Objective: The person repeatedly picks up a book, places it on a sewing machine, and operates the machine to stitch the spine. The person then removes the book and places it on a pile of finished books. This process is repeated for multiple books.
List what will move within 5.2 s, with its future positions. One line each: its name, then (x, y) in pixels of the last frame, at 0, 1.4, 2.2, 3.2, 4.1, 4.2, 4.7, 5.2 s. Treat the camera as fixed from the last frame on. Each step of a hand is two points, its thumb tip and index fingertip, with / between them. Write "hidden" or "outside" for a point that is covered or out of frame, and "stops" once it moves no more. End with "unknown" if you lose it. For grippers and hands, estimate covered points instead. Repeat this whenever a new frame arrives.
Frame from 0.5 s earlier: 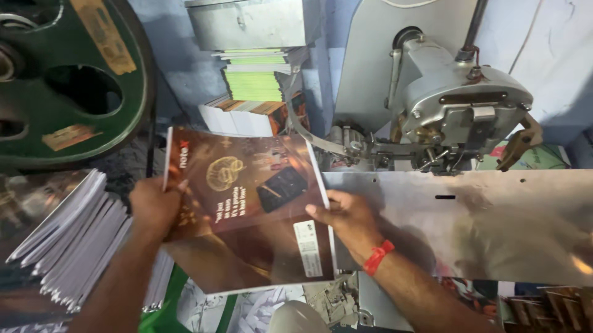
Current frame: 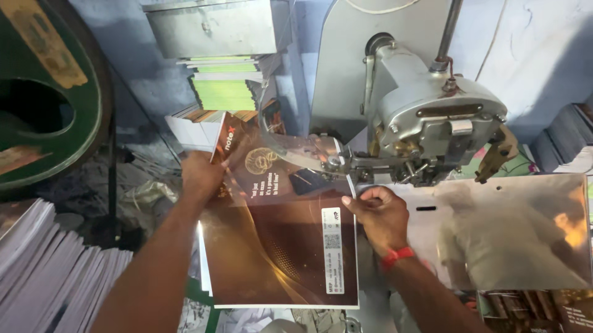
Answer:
brown glossy-covered notebook: (280, 222) (279, 246) (279, 246) (332, 243) (392, 246) (395, 246) (398, 248) (430, 246)
left hand: (233, 157)/(218, 155) (217, 196)/(217, 183) (211, 200)/(204, 188) (303, 201)/(296, 188) (359, 200)/(352, 184) (359, 199)/(352, 184) (352, 205)/(346, 183) (345, 206)/(339, 184)
right hand: (346, 199)/(359, 199) (289, 223)/(287, 195) (285, 219)/(283, 185) (357, 225)/(361, 199) (446, 200)/(452, 178) (446, 201)/(452, 179) (450, 203)/(458, 181) (491, 201)/(496, 186)

